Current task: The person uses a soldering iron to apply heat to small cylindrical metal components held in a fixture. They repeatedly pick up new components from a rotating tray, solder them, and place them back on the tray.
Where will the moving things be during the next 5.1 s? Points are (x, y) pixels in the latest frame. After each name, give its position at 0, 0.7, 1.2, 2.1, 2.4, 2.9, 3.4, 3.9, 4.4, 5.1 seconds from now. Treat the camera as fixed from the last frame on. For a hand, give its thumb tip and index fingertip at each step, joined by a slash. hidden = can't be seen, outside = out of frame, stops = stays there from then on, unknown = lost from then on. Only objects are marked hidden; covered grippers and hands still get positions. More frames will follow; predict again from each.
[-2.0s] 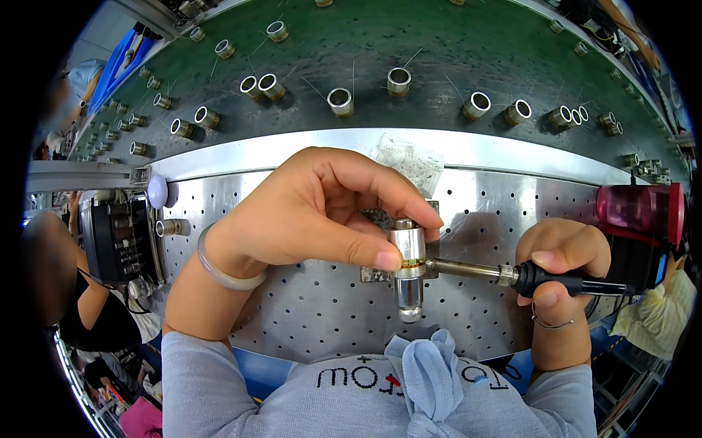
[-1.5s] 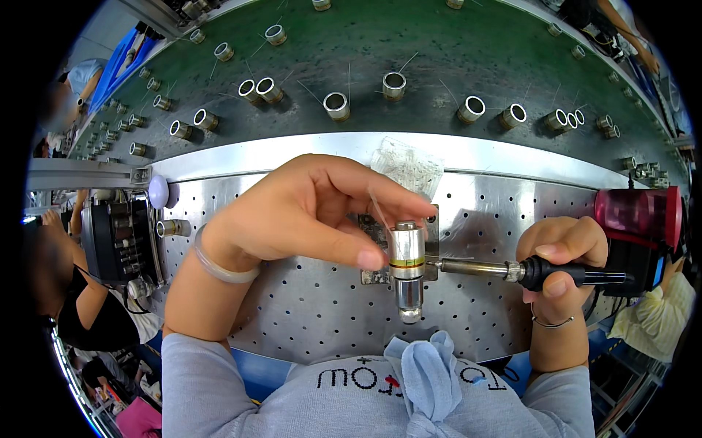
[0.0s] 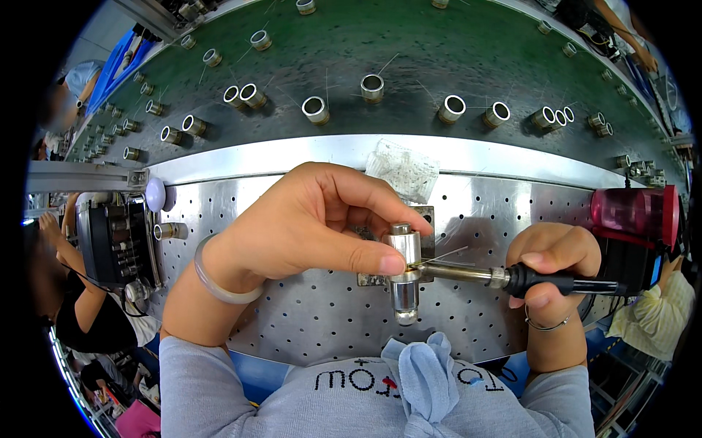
black-handled soldering iron: (519, 280) (529, 273) (535, 259) (535, 252) (536, 257) (535, 268) (522, 276) stops
small metal cylinder with wires: (405, 254) (406, 256) (169, 73) (160, 109) stops
small metal cylinder with wires: (194, 125) (194, 125) (194, 125) (350, 225) (416, 266) (417, 256) stops
left hand: (396, 274)/(419, 224) (396, 271)/(423, 222) (189, 81)/(184, 64) (343, 207)/(361, 169) (391, 250)/(429, 196) (402, 257)/(414, 156) (402, 268)/(427, 228) (394, 281)/(396, 260) (395, 282)/(398, 259) (396, 268)/(425, 220)
right hand: (519, 299)/(536, 260) (532, 286)/(544, 252) (556, 262)/(553, 239) (554, 252)/(550, 232) (548, 258)/(550, 238) (543, 276)/(551, 248) (522, 294)/(538, 256) (517, 303)/(535, 261) (516, 300)/(534, 258) (513, 299)/(532, 260)

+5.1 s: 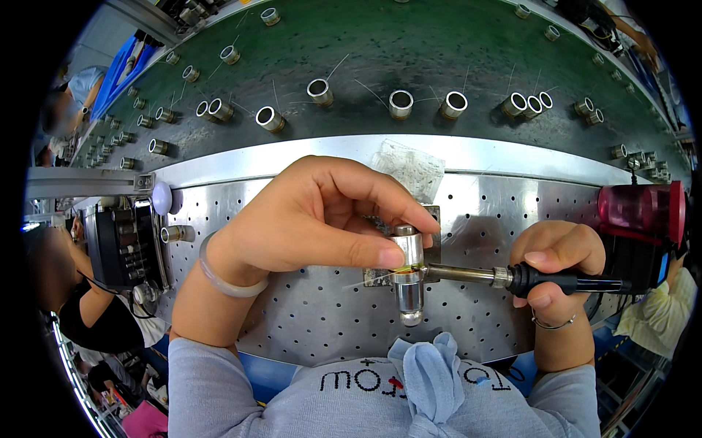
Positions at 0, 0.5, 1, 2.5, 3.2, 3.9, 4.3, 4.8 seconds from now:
black-handled soldering iron: (523, 279) (542, 271) (531, 276) (524, 278) (527, 280) (552, 262) (540, 244) (537, 241)
small metal cylinder with wires: (408, 256) (403, 255) (406, 255) (407, 256) (408, 255) (399, 210) (162, 97) (161, 116)
small metal cylinder with wires: (204, 111) (204, 111) (204, 111) (204, 111) (204, 111) (204, 111) (204, 111) (132, 134)
left hand: (395, 269)/(425, 220) (395, 276)/(425, 209) (390, 279)/(416, 220) (394, 276)/(423, 225) (398, 277)/(425, 225) (380, 223)/(409, 165) (170, 103)/(160, 94) (179, 131)/(184, 113)
right hand: (516, 300)/(535, 260) (551, 289)/(561, 249) (535, 300)/(548, 251) (520, 300)/(540, 255) (521, 302)/(541, 257) (577, 262)/(570, 242) (563, 233)/(557, 225) (558, 232)/(552, 224)

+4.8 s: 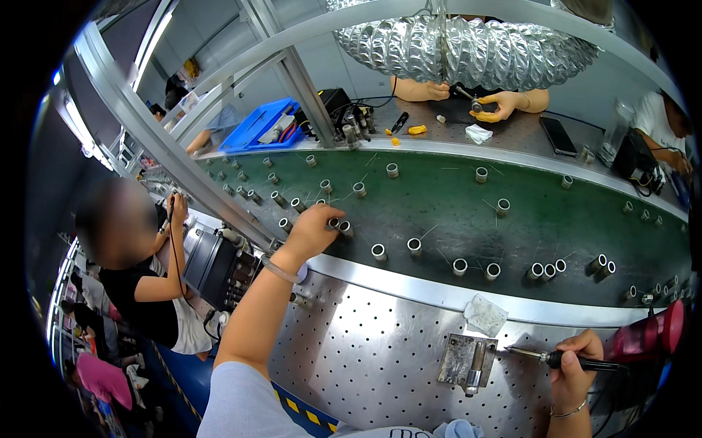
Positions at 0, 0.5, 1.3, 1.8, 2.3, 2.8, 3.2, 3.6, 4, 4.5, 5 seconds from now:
black-handled soldering iron: (556, 359) (556, 360) (541, 377) (540, 379) (541, 377) (541, 376) (540, 377) (552, 371) (548, 373) stops
small metal cylinder with wires: (332, 223) (458, 312) (479, 355) (483, 354) stops
left hand: (331, 226)/(339, 215) (450, 313)/(459, 295) (472, 362)/(483, 344) (471, 368)/(479, 355) (473, 369)/(477, 355) (474, 356)/(495, 337) (477, 366)/(495, 339) (474, 363)/(498, 327) (475, 364)/(491, 343) stops
right hand: (569, 351)/(569, 350) (568, 355)/(568, 352) (541, 384)/(554, 367) (535, 390)/(551, 367) (536, 391)/(553, 365) (536, 389)/(551, 365) (535, 391)/(550, 365) (553, 379)/(566, 361) (544, 385)/(559, 363) stops

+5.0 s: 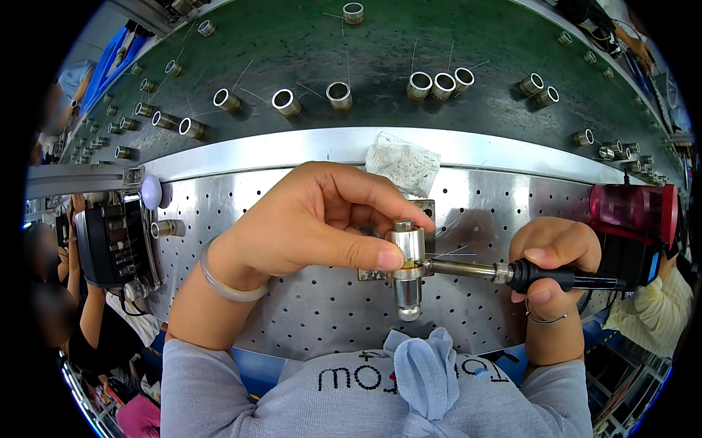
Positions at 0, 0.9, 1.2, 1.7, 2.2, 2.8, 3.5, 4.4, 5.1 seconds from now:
black-handled soldering iron: (522, 275) (536, 270) (528, 272) (544, 264) (538, 261) (537, 236) (532, 239) (523, 275) (516, 278)
small metal cylinder with wires: (408, 251) (412, 249) (416, 248) (417, 248) (379, 176) (146, 107) stops
small metal cylinder with wires: (191, 128) (191, 128) (191, 128) (191, 128) (191, 128) (191, 128) (333, 212) (401, 260) (403, 258)
left hand: (392, 269)/(419, 223) (403, 269)/(425, 219) (405, 267)/(429, 219) (406, 265)/(430, 216) (358, 193)/(380, 144) (156, 103)/(150, 88) (325, 209)/(344, 159) (390, 263)/(418, 185) (392, 287)/(391, 262)
right hand: (518, 295)/(535, 254) (528, 294)/(546, 250) (523, 291)/(542, 253) (547, 280)/(560, 246) (553, 266)/(553, 238) (557, 230)/(551, 218) (553, 229)/(545, 224) (530, 284)/(543, 257) (513, 299)/(533, 259)

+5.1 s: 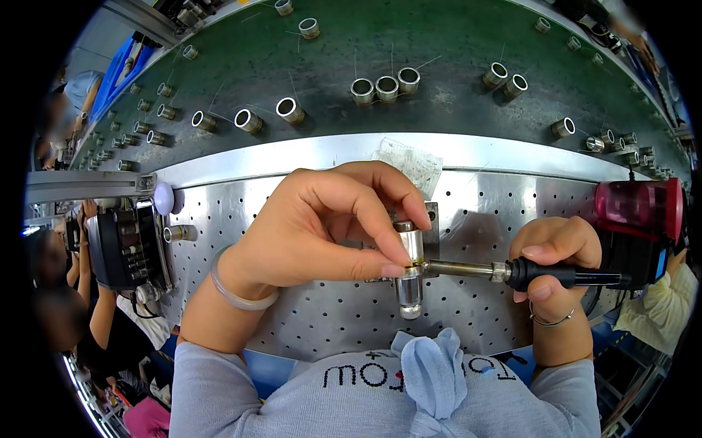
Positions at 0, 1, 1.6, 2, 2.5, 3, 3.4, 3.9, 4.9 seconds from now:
black-handled soldering iron: (521, 274) (520, 272) (530, 265) (526, 262) (523, 266) (524, 272) (524, 271) (521, 271) (535, 259)
left hand: (401, 282)/(400, 258) (398, 268)/(426, 211) (391, 267)/(420, 210) (397, 267)/(421, 220) (397, 264)/(422, 219) (399, 268)/(425, 220) (399, 267)/(425, 221) (402, 268)/(423, 221) (394, 252)/(422, 196)
right hand: (518, 295)/(537, 255) (515, 290)/(535, 254) (535, 286)/(550, 247) (528, 287)/(542, 245) (521, 288)/(539, 249) (520, 292)/(539, 252) (520, 294)/(539, 250) (516, 291)/(536, 253) (550, 265)/(556, 236)

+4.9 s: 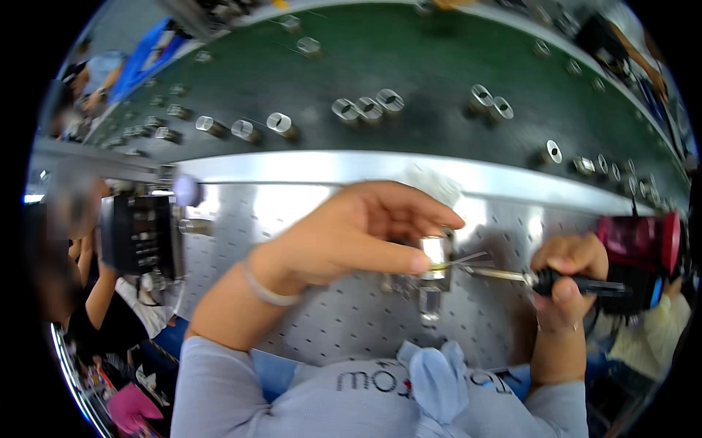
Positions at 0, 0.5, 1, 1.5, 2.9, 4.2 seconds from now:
black-handled soldering iron: (545, 281) (540, 275) (546, 279) (548, 276) (532, 292) (531, 291)
small metal cylinder with wires: (435, 257) (194, 84) (200, 102) stops
small metal cylinder with wires: (245, 130) (245, 130) (241, 130) (429, 235) (436, 266) (433, 266)
left hand: (427, 264)/(454, 217) (207, 92)/(200, 79) (245, 130)/(245, 108) (426, 242)/(447, 209) (431, 290)/(436, 265) (427, 271)/(453, 232)
right hand: (558, 287)/(564, 263) (554, 280)/(555, 258) (560, 281)/(559, 263) (558, 280)/(562, 262) (528, 308)/(545, 275) (527, 309)/(544, 274)

